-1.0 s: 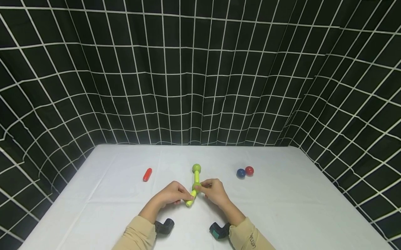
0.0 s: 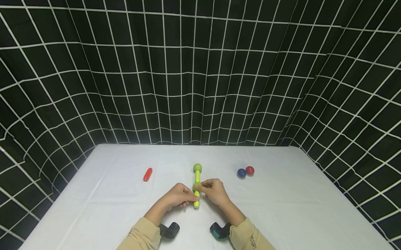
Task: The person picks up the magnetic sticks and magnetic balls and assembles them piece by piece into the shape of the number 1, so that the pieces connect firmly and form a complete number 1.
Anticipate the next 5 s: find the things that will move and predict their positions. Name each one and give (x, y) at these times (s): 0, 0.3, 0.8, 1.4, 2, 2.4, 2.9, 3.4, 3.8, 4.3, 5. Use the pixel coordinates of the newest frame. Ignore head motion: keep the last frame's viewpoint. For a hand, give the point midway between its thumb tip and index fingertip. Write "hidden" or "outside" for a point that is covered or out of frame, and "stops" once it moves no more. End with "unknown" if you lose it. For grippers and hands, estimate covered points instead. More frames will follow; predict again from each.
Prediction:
right hand: (201, 186) (201, 186) (204, 184) (227, 171) (249, 163) (255, 165) (254, 168) (254, 171) (256, 171) (257, 172) (257, 177)

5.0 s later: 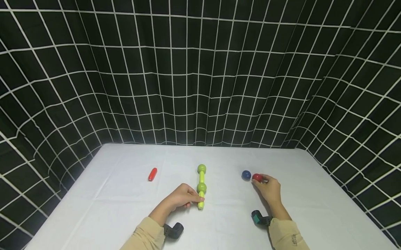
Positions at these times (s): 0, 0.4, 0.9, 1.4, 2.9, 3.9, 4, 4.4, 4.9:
red magnetic ball: (257, 178) (255, 181) (248, 186) (238, 191) (208, 209) (199, 213) stops
right hand: (262, 179) (259, 182) (252, 187) (240, 192) (212, 211) (202, 214) stops

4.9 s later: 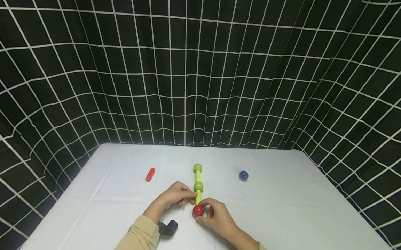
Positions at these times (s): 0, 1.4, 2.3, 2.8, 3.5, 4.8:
lime green magnetic stick: (198, 198) (198, 198) (198, 198) (198, 198) (198, 198) (196, 186)
red magnetic ball: (198, 211) (198, 211) (198, 211) (198, 211) (198, 211) (195, 199)
red magnetic stick: (150, 174) (150, 174) (153, 175) (153, 175) (154, 173) (173, 185)
lime green magnetic ball: (197, 168) (197, 168) (197, 168) (197, 168) (197, 168) (195, 160)
lime green magnetic stick: (198, 177) (198, 177) (198, 177) (198, 177) (198, 177) (196, 168)
lime green magnetic ball: (199, 187) (199, 187) (199, 187) (199, 187) (199, 187) (196, 177)
left hand: (200, 198) (152, 168) (156, 174) (157, 175) (157, 174) (176, 188)
right hand: (201, 213) (201, 214) (201, 213) (201, 214) (201, 213) (199, 200)

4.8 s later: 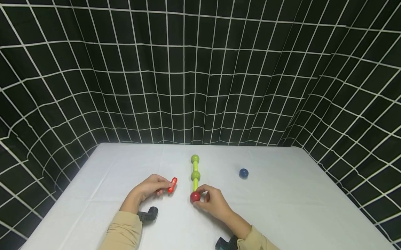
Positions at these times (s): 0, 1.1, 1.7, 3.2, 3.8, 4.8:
red magnetic stick: (173, 185) (182, 203) (183, 203) (190, 207) stops
left hand: (176, 187) (185, 206) (186, 205) (193, 210) stops
right hand: (199, 199) (198, 194) (198, 194) (198, 195) (198, 194) (202, 190)

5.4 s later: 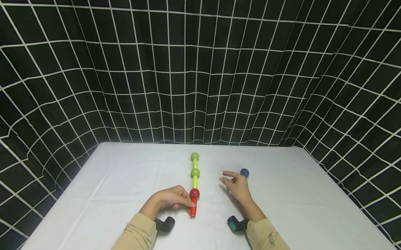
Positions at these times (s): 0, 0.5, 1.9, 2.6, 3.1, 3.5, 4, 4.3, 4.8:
blue magnetic ball: (244, 173) (244, 173) (239, 175) (236, 178) (229, 185) (221, 195) (209, 210) (204, 216) (194, 223)
right hand: (226, 177) (240, 171) (243, 174) (239, 177) (233, 185) (224, 196) (212, 212) (206, 217) (196, 225)

